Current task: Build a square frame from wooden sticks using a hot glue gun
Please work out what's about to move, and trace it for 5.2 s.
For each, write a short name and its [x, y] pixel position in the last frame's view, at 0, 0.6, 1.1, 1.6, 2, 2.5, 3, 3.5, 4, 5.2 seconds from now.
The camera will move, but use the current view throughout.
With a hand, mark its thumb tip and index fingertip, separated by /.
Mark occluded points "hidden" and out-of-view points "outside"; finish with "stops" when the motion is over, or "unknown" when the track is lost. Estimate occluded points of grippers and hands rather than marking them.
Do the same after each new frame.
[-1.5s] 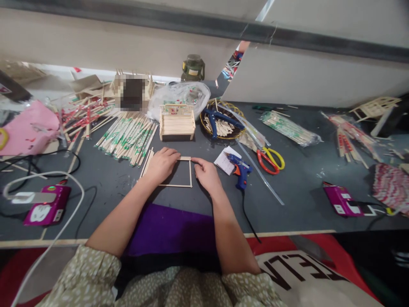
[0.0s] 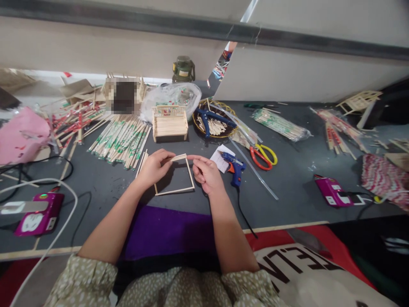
right hand: [192, 160]/[187, 158] [194, 161]/[190, 159] [192, 161]/[190, 159] [190, 162]/[192, 163] [197, 153]/[199, 169] [197, 157]/[193, 152] [198, 154]/[198, 166] [195, 157]/[192, 161] [196, 158]/[195, 167] [196, 158]/[201, 157]

